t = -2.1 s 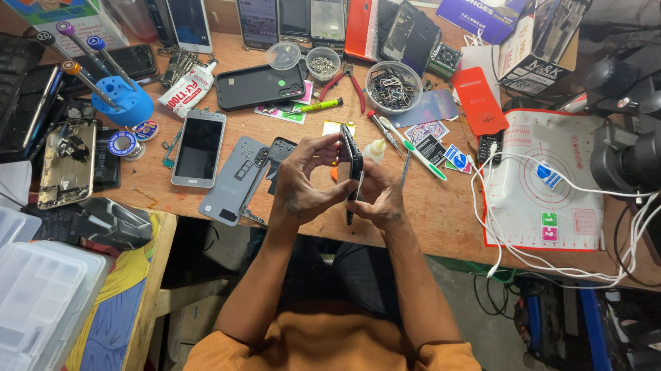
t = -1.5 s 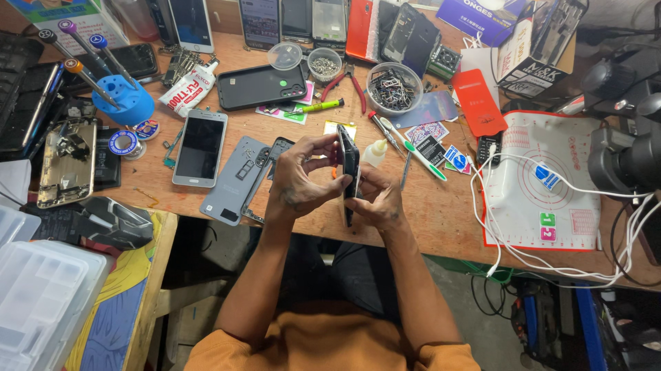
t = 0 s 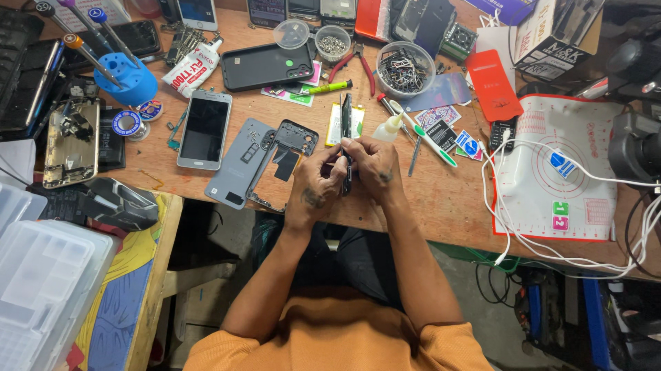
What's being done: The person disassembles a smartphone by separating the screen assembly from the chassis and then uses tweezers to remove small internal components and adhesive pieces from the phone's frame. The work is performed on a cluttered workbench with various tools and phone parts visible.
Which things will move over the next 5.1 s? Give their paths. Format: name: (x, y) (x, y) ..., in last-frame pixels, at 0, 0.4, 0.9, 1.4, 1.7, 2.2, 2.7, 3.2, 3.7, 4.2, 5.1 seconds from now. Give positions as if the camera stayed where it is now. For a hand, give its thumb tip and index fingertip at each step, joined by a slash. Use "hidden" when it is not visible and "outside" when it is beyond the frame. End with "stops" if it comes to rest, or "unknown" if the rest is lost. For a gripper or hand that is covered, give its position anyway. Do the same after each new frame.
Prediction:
green-backed phone screen assembly: (343, 139) (339, 138) (335, 143) (325, 144) (319, 145) (310, 146) (300, 144) (292, 145) (290, 145) (291, 145) (290, 151)
silver and black phone chassis: (348, 139) (347, 139) (349, 141) (348, 141) (349, 142) (345, 142) (342, 140) (339, 140) (334, 140) (331, 142) (335, 146)
left hand: (344, 157)/(340, 143) (343, 161)/(341, 147) (332, 156)/(336, 145) (314, 158)/(328, 139) (303, 161)/(323, 148) (289, 166)/(310, 148) (298, 158)/(310, 154) (294, 158)/(298, 146) (307, 137)/(294, 141) (303, 131)/(285, 128) (297, 135)/(263, 108)
right hand: (347, 141)/(343, 151) (343, 142)/(342, 150) (352, 136)/(348, 154) (358, 139)/(345, 152) (357, 139)/(346, 148) (354, 146)/(358, 121) (364, 140)/(348, 122) (344, 157)/(342, 136) (336, 159)/(336, 143) (333, 164)/(335, 145) (339, 161)/(340, 141)

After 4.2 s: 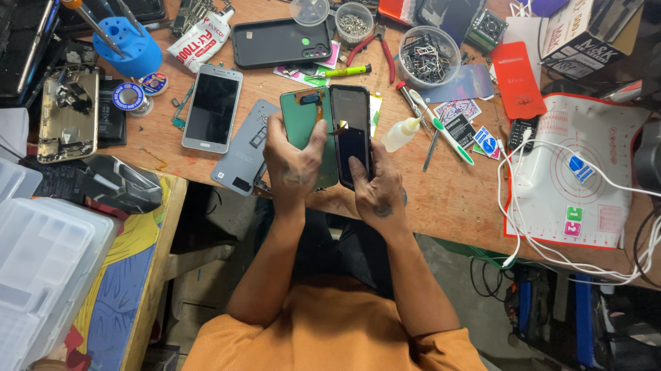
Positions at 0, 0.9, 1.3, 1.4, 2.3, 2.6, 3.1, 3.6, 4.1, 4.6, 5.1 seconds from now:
green-backed phone screen assembly: (309, 136) (307, 142) (313, 142) (315, 142) (320, 139) (314, 142) (303, 141) (306, 134) (312, 123) (301, 126) (284, 123)
silver and black phone chassis: (351, 136) (354, 140) (356, 139) (357, 139) (367, 138) (365, 137) (355, 137) (359, 132) (361, 129) (364, 134) (364, 140)
left hand: (323, 122)/(303, 117) (315, 125)/(281, 93) (340, 139)/(276, 87) (346, 141)/(323, 93) (337, 141)/(327, 131) (326, 147)/(326, 138) (310, 148)/(315, 139) (312, 151)/(315, 139) (315, 148)/(323, 159) (298, 147)/(306, 156) (274, 140)/(268, 134)
right hand: (351, 160)/(355, 139) (358, 157)/(360, 135) (358, 157)/(361, 135) (359, 158)/(363, 136) (371, 151)/(376, 130) (371, 153)/(374, 128) (364, 150)/(364, 129) (365, 147)/(367, 127) (347, 159)/(361, 131) (354, 162)/(368, 125) (354, 169)/(370, 131)

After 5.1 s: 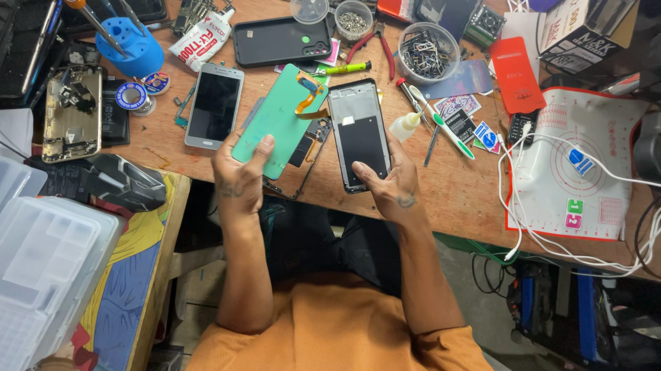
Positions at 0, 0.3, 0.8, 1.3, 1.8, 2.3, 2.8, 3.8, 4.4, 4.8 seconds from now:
green-backed phone screen assembly: (280, 121) (258, 113) (267, 102) (259, 104) (247, 97) (267, 110) (297, 113) (336, 104) (351, 95) (355, 100)
silver and black phone chassis: (360, 135) (356, 145) (359, 149) (360, 167) (385, 177) (375, 169) (378, 167) (375, 175) (376, 180) (368, 174)
left hand: (271, 137)/(265, 132) (243, 125)/(236, 121) (252, 120)/(249, 112) (228, 109)/(233, 108) (212, 96)/(225, 96) (267, 123)/(265, 107) (303, 122)/(311, 103) (340, 64)/(338, 49) (342, 65)/(344, 49) (333, 81)/(331, 68)
right hand: (351, 164)/(366, 126) (353, 175)/(368, 132) (354, 176)/(365, 137) (362, 197)/(372, 152) (386, 208)/(395, 163) (372, 202)/(385, 159) (373, 198)/(387, 156) (372, 204)/(386, 165) (378, 210)/(387, 171) (382, 207)/(384, 160)

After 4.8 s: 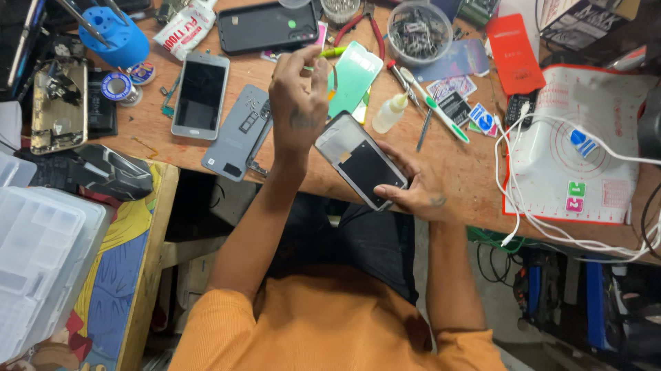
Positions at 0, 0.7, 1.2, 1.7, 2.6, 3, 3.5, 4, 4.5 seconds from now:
silver and black phone chassis: (362, 161) (347, 185) (344, 177) (359, 181) (375, 162) stops
orange and black utility knife: hidden (372, 158) (412, 175) (477, 155) stops
small translucent squeeze bottle: (389, 113) (389, 113) (389, 113) (389, 113) (389, 113) (392, 94) (372, 17) (376, 28) (376, 28)
metal tweezers: (423, 131) (423, 131) (423, 131) hidden hidden hidden outside (426, 40) (432, 166)
left hand: (321, 65)/(320, 52) (345, 222)/(322, 165) (355, 211)/(313, 167) (364, 214)/(337, 164) (379, 193)/(363, 143) (380, 192)/(361, 143) (378, 184)/(360, 142) stops
right hand: (376, 193)/(377, 146) (425, 140)/(410, 136) (416, 193)/(424, 176) (464, 150)/(470, 143) (484, 98)/(487, 95) (380, 101)/(406, 94) (363, 21)/(383, 17) (415, 53)/(420, 38) (437, 157)/(425, 145)

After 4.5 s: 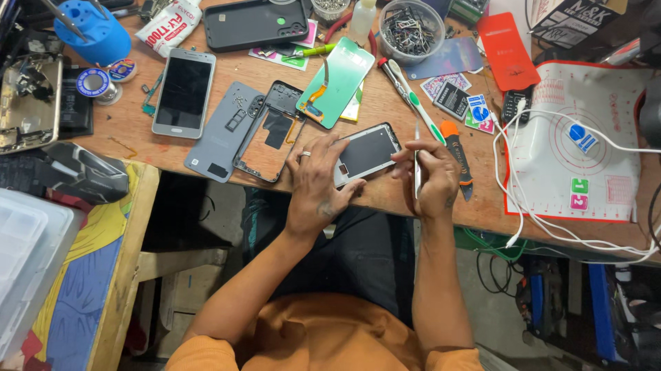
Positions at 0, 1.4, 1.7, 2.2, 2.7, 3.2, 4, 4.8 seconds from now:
silver and black phone chassis: (359, 156) (365, 162) (359, 167) stops
metal tweezers: (417, 163) (410, 171) (401, 172) (401, 178) (400, 203) (400, 209) (393, 204) (393, 211)
left hand: (364, 185)/(344, 139) (347, 171)/(341, 142) (360, 163)/(339, 135) (358, 158)/(347, 133) (361, 162)/(347, 137) stops
right hand: (422, 154)/(411, 142) (393, 158)/(396, 147) (382, 160)/(385, 146) (396, 168)/(395, 150) (390, 189)/(399, 191) (393, 195)/(401, 202) (386, 189)/(393, 196) (386, 194)/(393, 202)

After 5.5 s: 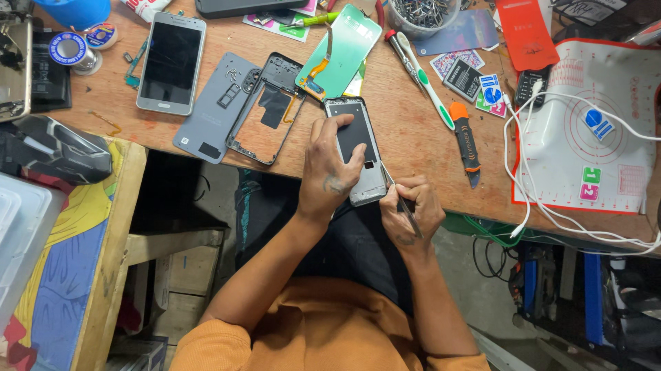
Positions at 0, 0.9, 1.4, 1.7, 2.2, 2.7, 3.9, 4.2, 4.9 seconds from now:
metal tweezers: (402, 201) (401, 200) (398, 194) (397, 192) (402, 191) (408, 186) (399, 154) (401, 152) (412, 152)
right hand: (394, 185)/(404, 193) (393, 182)/(402, 192) (389, 178)/(399, 188) (386, 175)/(396, 184) (392, 177)/(401, 183) (396, 173)/(404, 177) (380, 153)/(388, 150) (382, 151)/(391, 147) (388, 149)/(398, 148)

